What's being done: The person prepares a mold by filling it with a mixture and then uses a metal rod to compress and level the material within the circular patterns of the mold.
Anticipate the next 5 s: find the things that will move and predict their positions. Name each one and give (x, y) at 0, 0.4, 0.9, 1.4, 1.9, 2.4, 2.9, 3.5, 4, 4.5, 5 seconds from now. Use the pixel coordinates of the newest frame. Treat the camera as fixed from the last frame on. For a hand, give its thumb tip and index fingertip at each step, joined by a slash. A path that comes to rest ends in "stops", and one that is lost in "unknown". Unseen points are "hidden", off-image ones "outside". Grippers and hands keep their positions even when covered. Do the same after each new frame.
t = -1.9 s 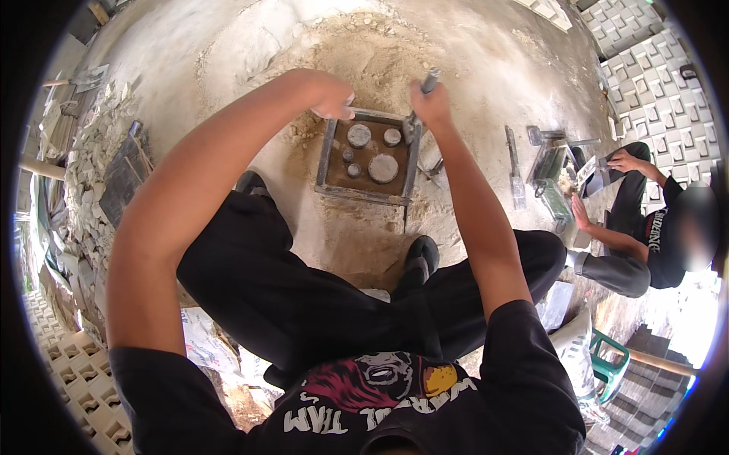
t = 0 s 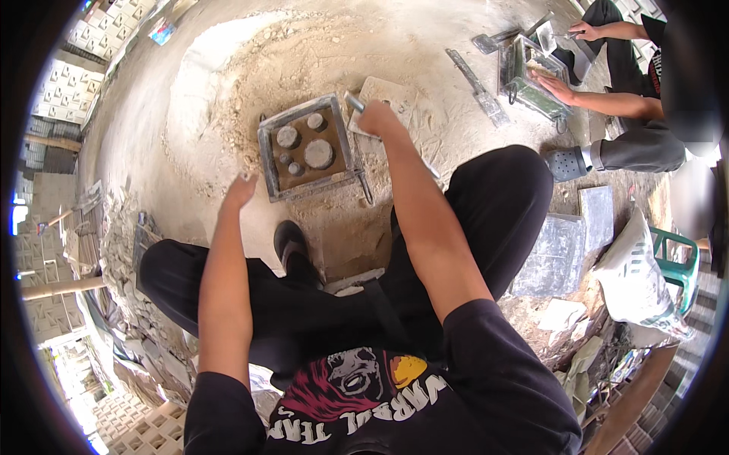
square metal mold with round cores: (306, 149) (304, 155) (308, 161) (309, 164) (317, 166) (316, 167) (312, 158) (311, 159) (313, 163) (311, 162) (308, 169)
metal rod tamper with flat blade: (385, 127) (353, 152) (364, 161) (360, 158) (332, 37) (267, 86) (312, 75) (281, 71) (318, 62) (312, 80) (365, 49)
left hand: (251, 175)/(239, 175) (263, 162)/(263, 172) (266, 170)/(276, 185) (266, 173)/(278, 191) (267, 168)/(281, 190) (269, 169)/(282, 189) (260, 151)/(271, 162) (261, 152)/(270, 163) (262, 155)/(272, 169) (260, 155)/(270, 167) (254, 157)/(264, 170)
right hand: (353, 119)/(361, 119) (334, 142)/(346, 146) (342, 152)/(353, 152) (343, 150)/(355, 153) outside/(342, 20) (272, 54)/(277, 74) (323, 40)/(325, 61) (289, 44)/(288, 69) (315, 39)/(322, 59) (327, 47)/(333, 65) (380, 10)/(385, 26)

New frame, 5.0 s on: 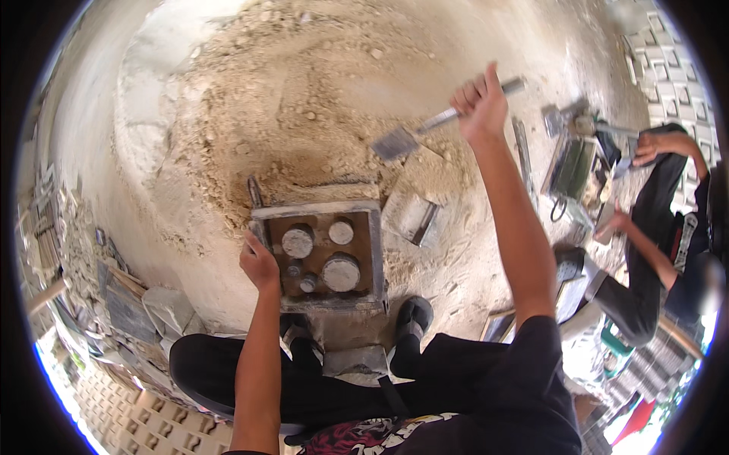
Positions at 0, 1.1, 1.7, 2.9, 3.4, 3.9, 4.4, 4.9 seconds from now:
square metal mold with round cores: (320, 255) (295, 236) (332, 249) (339, 251) (314, 244) (323, 241) stops
metal rod tamper with flat blade: (442, 118) (455, 155) (446, 167) (518, 218) (474, 208) (460, 277) (494, 264) (513, 275)
left hand: (248, 232)/(259, 237) (227, 222)/(235, 224) (344, 197)/(325, 178) (363, 158)/(351, 137) (262, 225)/(246, 207) (261, 240)/(251, 220) (260, 240)/(264, 233) (259, 240)/(265, 240)
right hand: (489, 64)/(485, 98) (498, 113)/(489, 132) (496, 155)/(480, 167) (546, 181)/(527, 212) (459, 208)/(468, 195) (486, 269)/(453, 225) (528, 259)/(489, 256) (530, 236)/(502, 270)

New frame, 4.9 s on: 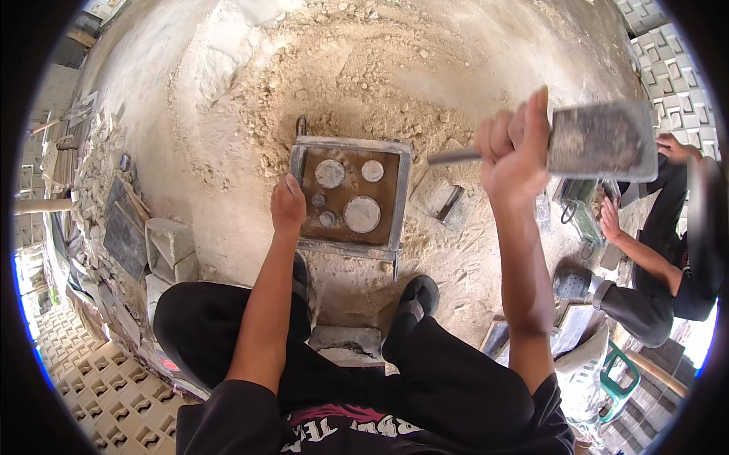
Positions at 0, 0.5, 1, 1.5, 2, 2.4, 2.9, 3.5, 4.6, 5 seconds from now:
square metal mold with round cores: (350, 196) (350, 197) (349, 195) (349, 197) (350, 196) (350, 196) (351, 195) (333, 192) (344, 189) (344, 183)
metal rod tamper with flat blade: (530, 148) (492, 130) (489, 119) (478, 123) (470, 126) (475, 125) (491, 150) (474, 207) (487, 228) (487, 228)
left hand: (292, 175)/(295, 183) (292, 176)/(295, 184) (293, 167)/(295, 182) (292, 166)/(296, 182) (292, 164)/(297, 180) (292, 165)/(299, 177) (294, 164)/(295, 177) (282, 160)/(280, 177) (284, 174)/(285, 183) (284, 165)/(289, 177)
right hand: (535, 100)/(521, 150) (483, 88)/(475, 136) (491, 82)/(485, 127) (461, 85)/(464, 128) (444, 93)/(444, 130) (460, 90)/(459, 129) (475, 120)/(473, 148) (473, 192)/(475, 198) (393, 187)/(403, 186) (392, 176)/(400, 176)

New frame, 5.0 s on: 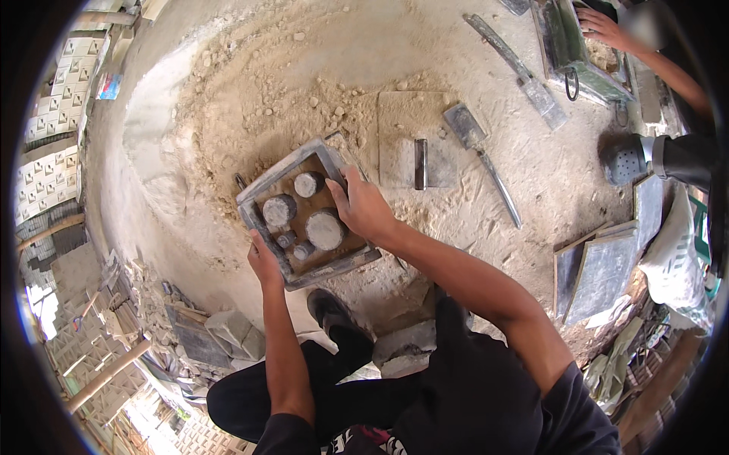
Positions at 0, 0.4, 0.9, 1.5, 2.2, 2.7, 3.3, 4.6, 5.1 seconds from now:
square metal mold with round cores: (306, 213) (304, 210) (309, 210) (312, 209) (314, 202) (318, 202) (313, 207) (335, 224) (326, 232)
left hand: (253, 232)/(271, 232) (252, 228)/(268, 230) (245, 237)/(270, 226) (252, 232)/(269, 229) (257, 240)/(278, 234) (274, 245)/(286, 234) (267, 242)/(284, 230) (273, 238)/(293, 228) (342, 177)/(315, 157)
right hand: (332, 183)/(345, 175) (346, 181)/(352, 177) (371, 184)/(375, 184) (357, 163)/(371, 176) (381, 168)/(386, 182) (391, 178)/(390, 192) (346, 130)/(356, 151) (356, 145)/(358, 141) (408, 172)/(423, 150)

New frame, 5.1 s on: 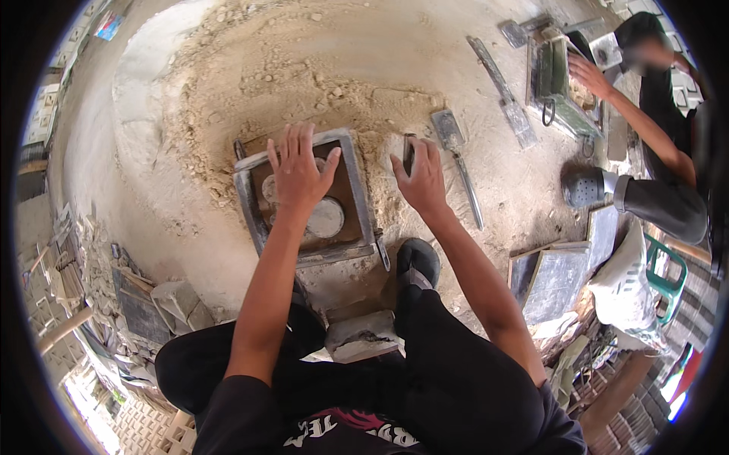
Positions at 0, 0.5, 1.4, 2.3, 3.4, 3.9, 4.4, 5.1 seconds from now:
square press plate with handle: (408, 148) (434, 158) (430, 214) (377, 54) (398, 80) (387, 113) stops
left hand: (332, 149)/(311, 125) (336, 146)/(311, 124) (342, 146)/(314, 123) (349, 149)/(318, 126) (353, 147)/(322, 127) (365, 153)/(337, 124) (409, 195)/(423, 183) (275, 161)/(267, 150)
right hand: (393, 158)/(412, 141) (421, 156)/(439, 164) (425, 212)/(438, 222) (372, 63)/(394, 64) (393, 85)/(410, 82) (434, 144)/(437, 142) (466, 194)/(471, 187) (471, 164)/(460, 144)

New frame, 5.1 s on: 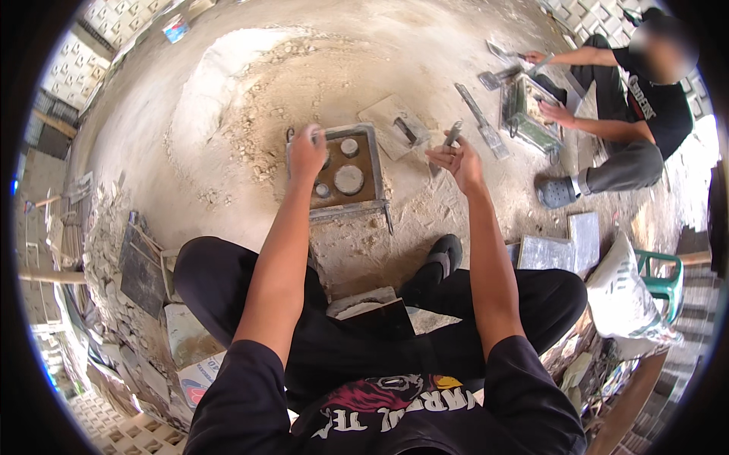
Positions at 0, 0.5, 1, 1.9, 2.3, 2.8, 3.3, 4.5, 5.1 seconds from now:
metal rod tamper with flat blade: (448, 146) (434, 158) (377, 176) (368, 176) (348, 180) (326, 178) (305, 165) (298, 169) (309, 178)
left hand: (325, 133)/(319, 129) (305, 184)/(299, 188) (311, 93)/(295, 93) (267, 153)/(260, 145) (278, 161)/(272, 146) (281, 159)/(276, 143) (231, 131)/(221, 120) (247, 138)/(241, 129) (256, 133)/(251, 125)
right hand: (453, 144)/(446, 136) (458, 107)/(446, 135) (382, 137)/(378, 163) (357, 156)/(359, 179) (328, 162)/(336, 181) (307, 165)/(315, 178) (278, 155)/(295, 178) (274, 169)/(288, 187) (282, 176)/(297, 191)

